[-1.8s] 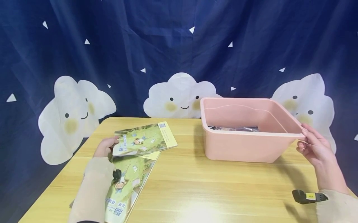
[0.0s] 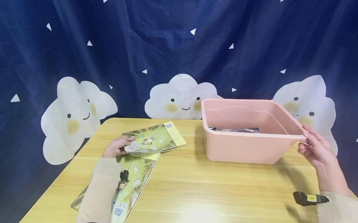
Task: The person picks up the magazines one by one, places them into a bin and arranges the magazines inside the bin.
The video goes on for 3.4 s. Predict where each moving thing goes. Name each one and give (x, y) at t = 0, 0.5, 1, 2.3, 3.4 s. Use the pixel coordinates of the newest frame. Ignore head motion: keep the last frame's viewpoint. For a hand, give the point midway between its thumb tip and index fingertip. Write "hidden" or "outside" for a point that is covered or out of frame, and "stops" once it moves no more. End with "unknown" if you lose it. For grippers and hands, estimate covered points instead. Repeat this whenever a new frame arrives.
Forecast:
green and yellow illustrated magazine: (153, 139) (149, 131) hidden (211, 106) (244, 111)
left hand: (131, 141) (126, 131) unknown

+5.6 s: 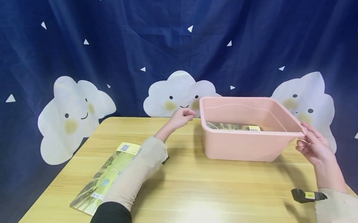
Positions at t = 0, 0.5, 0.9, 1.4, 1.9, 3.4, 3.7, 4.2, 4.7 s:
green and yellow illustrated magazine: (109, 177) (109, 177) (109, 177) (109, 177) (109, 177) (157, 163) (159, 163) (167, 164) (169, 164)
left hand: (194, 116) (179, 123) (169, 130) (157, 138) (146, 151) (133, 150) (133, 145) (139, 147) (146, 145)

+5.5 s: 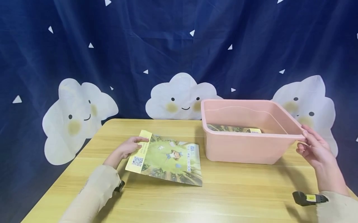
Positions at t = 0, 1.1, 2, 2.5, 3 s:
green and yellow illustrated magazine: (167, 158) (157, 140) (167, 113) (188, 105) (203, 107)
left hand: (143, 145) (131, 132) (135, 111) (155, 101) (170, 100)

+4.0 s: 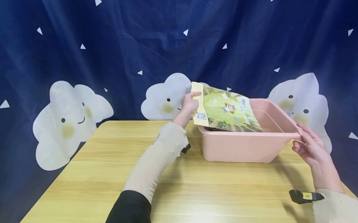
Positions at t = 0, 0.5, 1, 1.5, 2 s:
green and yellow illustrated magazine: (226, 110) (237, 111) (241, 119) (232, 128) (232, 128)
left hand: (197, 99) (208, 102) (216, 103) (217, 99) (208, 99)

